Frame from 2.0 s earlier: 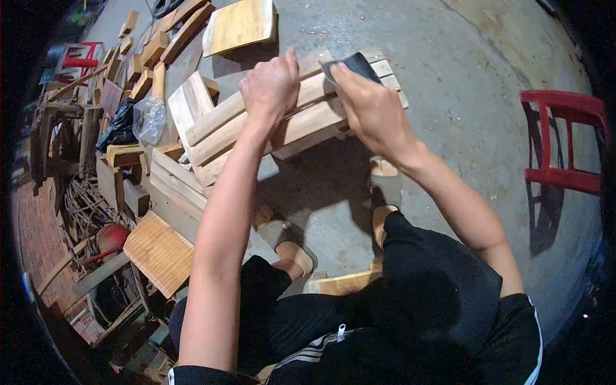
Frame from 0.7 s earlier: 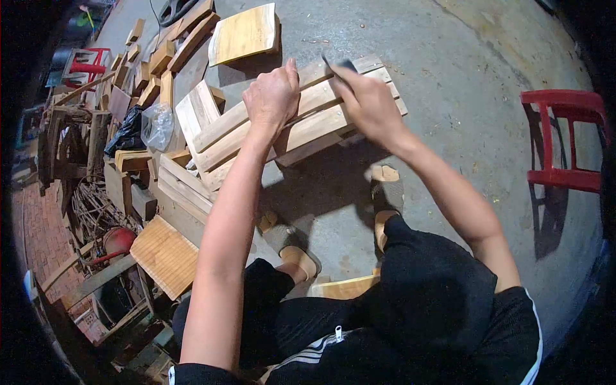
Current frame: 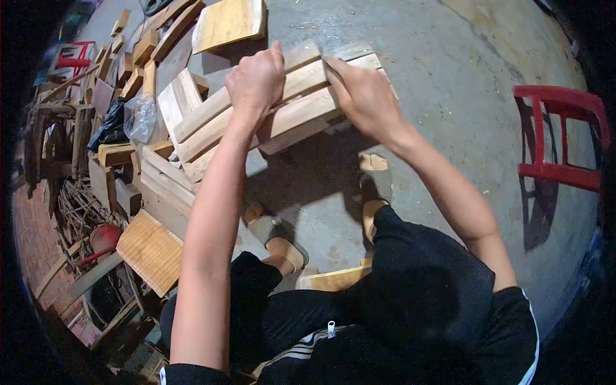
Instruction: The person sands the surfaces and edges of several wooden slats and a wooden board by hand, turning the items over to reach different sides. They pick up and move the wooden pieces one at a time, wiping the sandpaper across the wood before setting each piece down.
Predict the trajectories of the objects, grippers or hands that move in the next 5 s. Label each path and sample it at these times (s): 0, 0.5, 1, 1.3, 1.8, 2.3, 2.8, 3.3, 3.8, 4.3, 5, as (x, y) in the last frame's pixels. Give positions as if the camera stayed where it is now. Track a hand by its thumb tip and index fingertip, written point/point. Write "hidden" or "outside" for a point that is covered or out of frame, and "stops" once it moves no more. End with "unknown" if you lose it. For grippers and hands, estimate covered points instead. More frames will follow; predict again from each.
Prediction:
black sandpaper sheet: (327, 59) (339, 57) (341, 68) (346, 77) (328, 59) (330, 67) (349, 73) (335, 75) (345, 74) (348, 80) (341, 79)
wooden stool with three spaced slats: (262, 106) (262, 106) (261, 103) (261, 105) (262, 97) (263, 101) (259, 99) (259, 99) (259, 99) (256, 104) (247, 111)
left hand: (280, 43)/(268, 68) (278, 43)/(267, 68) (280, 47)/(264, 65) (278, 44)/(262, 65) (279, 43)/(267, 63) (274, 42)/(261, 63) (146, 262)/(144, 233) (154, 356)/(149, 348) (120, 340)/(90, 302) (285, 52)/(271, 59) (279, 54)/(267, 65)
right hand: (330, 71)/(334, 70) (330, 79)/(333, 78) (335, 88)/(337, 84) (339, 93)/(338, 87) (332, 72)/(336, 75) (329, 79)/(336, 85) (339, 93)/(338, 81) (346, 99)/(345, 101) (339, 92)/(344, 93) (338, 98)/(334, 79) (336, 105)/(328, 84)

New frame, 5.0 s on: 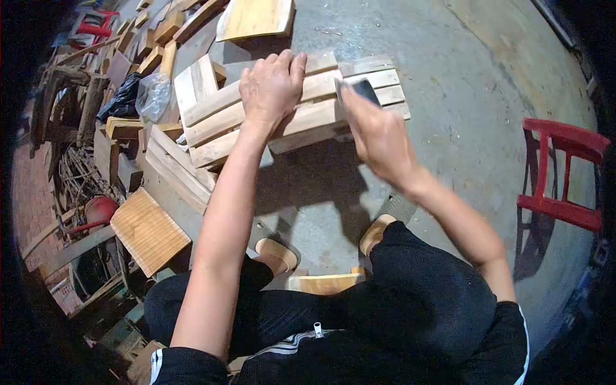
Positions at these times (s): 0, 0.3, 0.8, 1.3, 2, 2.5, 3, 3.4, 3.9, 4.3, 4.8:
black sandpaper sheet: (361, 90) (345, 82) (354, 88) (359, 43) (363, 78) (336, 43) (368, 81) (360, 72) (353, 66) (337, 59) (335, 65)
wooden stool with three spaced slats: (264, 107) (262, 106) (261, 106) (257, 100) (261, 98) (256, 100) (258, 95) (257, 94) (259, 94) (258, 93) (251, 96)
left hand: (303, 57)/(289, 65) (302, 55)/(286, 65) (298, 54)/(283, 64) (295, 46)/(281, 57) (295, 40)/(289, 53) (303, 36)/(294, 55) (302, 35)/(295, 55) (302, 33)/(295, 52) (303, 33)/(295, 53) (301, 35)/(292, 56) (297, 38)/(297, 59)
right hand: (353, 115)/(348, 93) (346, 93)/(345, 88) (354, 99)/(357, 97) (345, 69)/(338, 60) (341, 93)/(338, 67) (329, 55)/(327, 37) (344, 91)/(342, 65) (343, 82)/(340, 58) (341, 70)/(340, 53) (339, 71)/(340, 57) (334, 74)/(336, 61)

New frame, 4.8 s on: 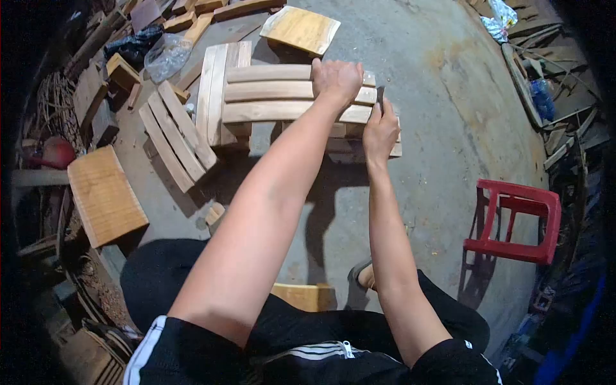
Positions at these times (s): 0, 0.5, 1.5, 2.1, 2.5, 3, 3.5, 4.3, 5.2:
black sandpaper sheet: (380, 97) (383, 102) (386, 99) (396, 99) (393, 98) (391, 119) (390, 110) (390, 96) (389, 90)
wooden stool with three spaced slats: (298, 92) (302, 92) (311, 94) (308, 96) (305, 95) (305, 94) (304, 94) (297, 95) (306, 93)
left hand: (359, 66)/(345, 81) (364, 65)/(349, 75) (367, 67)/(346, 77) (363, 69)/(345, 80) (364, 69)/(346, 79) (363, 67)/(345, 78) (365, 68)/(348, 81) (363, 70)/(349, 80) (300, 77)/(298, 63)
right hand: (378, 103)/(380, 95) (385, 105)/(386, 101) (378, 103)/(377, 98) (378, 96)/(381, 89) (368, 99)/(375, 86) (370, 122)/(377, 107) (376, 110)/(381, 98) (373, 96)/(375, 87) (375, 96)/(376, 82)

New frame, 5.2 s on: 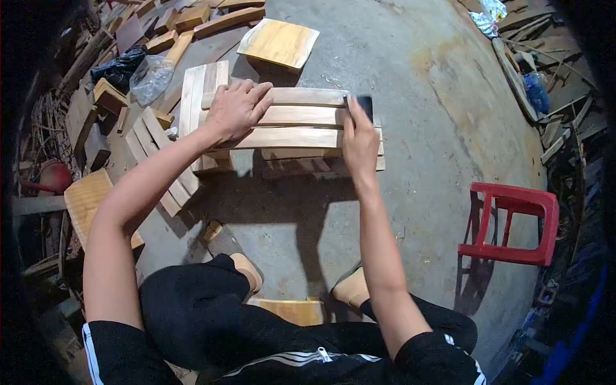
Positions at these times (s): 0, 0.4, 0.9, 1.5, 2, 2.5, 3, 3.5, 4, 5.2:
black sandpaper sheet: (362, 107) (361, 104) (362, 110) (347, 107) (329, 85) (350, 99) (352, 95) (342, 85) (289, 59) (395, 142)
wooden stool with three spaced slats: (277, 116) (278, 115) (268, 115) (259, 117) (261, 116) (262, 118) (265, 117) (263, 117) (248, 119) (285, 112)
left hand: (270, 101)/(269, 85) (269, 97)/(267, 85) (225, 103)/(217, 77) (197, 117)/(204, 106) (203, 114)/(206, 102) (204, 106)/(202, 109) (214, 116)/(205, 102) (217, 120)/(203, 108) (244, 178)/(236, 183) (330, 93)/(325, 93)
right hand: (347, 114)/(349, 98) (345, 111)/(348, 96) (342, 127)/(345, 109) (327, 121)/(332, 102) (305, 104)/(304, 91) (331, 113)/(335, 96) (334, 119)/(337, 97) (317, 107)/(322, 88) (292, 73)/(290, 61) (403, 140)/(390, 141)

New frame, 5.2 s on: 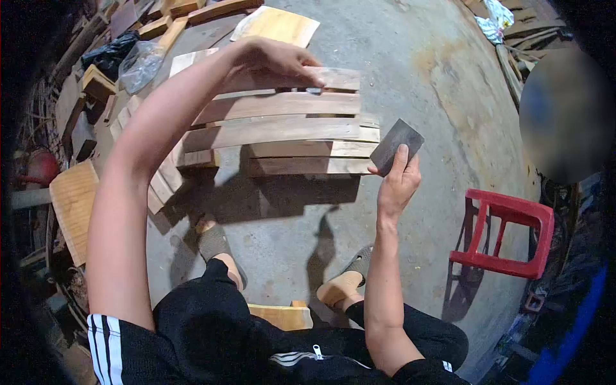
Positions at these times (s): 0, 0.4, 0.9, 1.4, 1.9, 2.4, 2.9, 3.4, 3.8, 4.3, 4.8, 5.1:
black sandpaper sheet: (397, 146) (375, 133) (367, 124) (357, 91) (353, 77) (356, 80) (376, 130) (364, 126) (360, 129) (360, 127) stops
wooden stool with three spaced slats: (275, 106) (272, 105) (258, 107) (267, 105) (259, 105) (263, 110) (270, 108) (238, 111) (80, 211) (126, 221) stops
wooden stool with four tightly joined slats: (188, 64) (188, 64) (188, 64) (188, 64) (188, 64) (188, 64) (188, 64) (188, 64) (188, 64) (188, 64) (188, 64) (188, 108)
left hand: (328, 88)/(322, 87) (322, 101)/(313, 75) (283, 108)/(282, 76) (292, 92)/(285, 68) (292, 90)/(285, 67) (293, 94)/(283, 73) (297, 100)/(269, 102) (232, 87)/(226, 97) (57, 201)/(72, 195) (108, 217)/(104, 220) (180, 101)/(164, 79) (189, 99)/(186, 106)
right hand: (405, 145)/(391, 145) (365, 153)/(372, 136) (356, 148)/(359, 127) (349, 107)/(355, 92) (345, 94)/(345, 78) (344, 93)/(349, 80) (364, 138)/(364, 135) (345, 141)/(347, 121) stops

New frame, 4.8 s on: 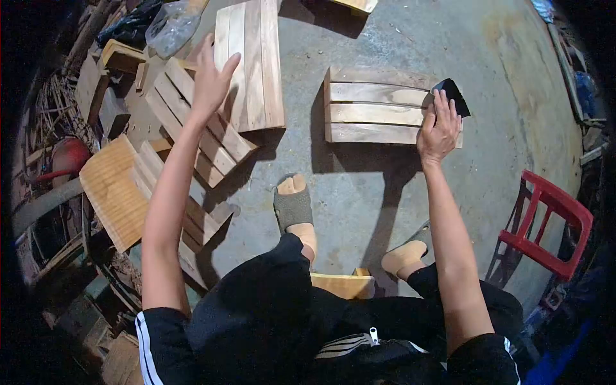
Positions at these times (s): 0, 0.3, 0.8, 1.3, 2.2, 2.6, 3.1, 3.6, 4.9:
black sandpaper sheet: (452, 97) (453, 97) (455, 97) (468, 101) (500, 103) (499, 101) (505, 108) (507, 86) (480, 120)
wooden stool with four tightly joined slats: (250, 65) (253, 66) (267, 20) (398, 106) (414, 100) (413, 93) (439, 104) (448, 111) (407, 95)
left hand: (238, 57)/(212, 33) (245, 54)/(239, 62) (234, 12)/(241, 31) (416, 83)/(385, 83) (354, 119)/(320, 79) (352, 110)/(323, 65) (357, 77)/(349, 38) (465, 122)/(477, 88) (328, 41)/(331, 31)
right hand: (432, 110)/(436, 89) (432, 112)/(435, 90) (435, 112)/(438, 90) (457, 113)/(451, 107) (496, 106)/(491, 100) (495, 103)/(488, 102) (505, 118)/(494, 107) (500, 98)/(497, 81) (459, 140)/(463, 116)

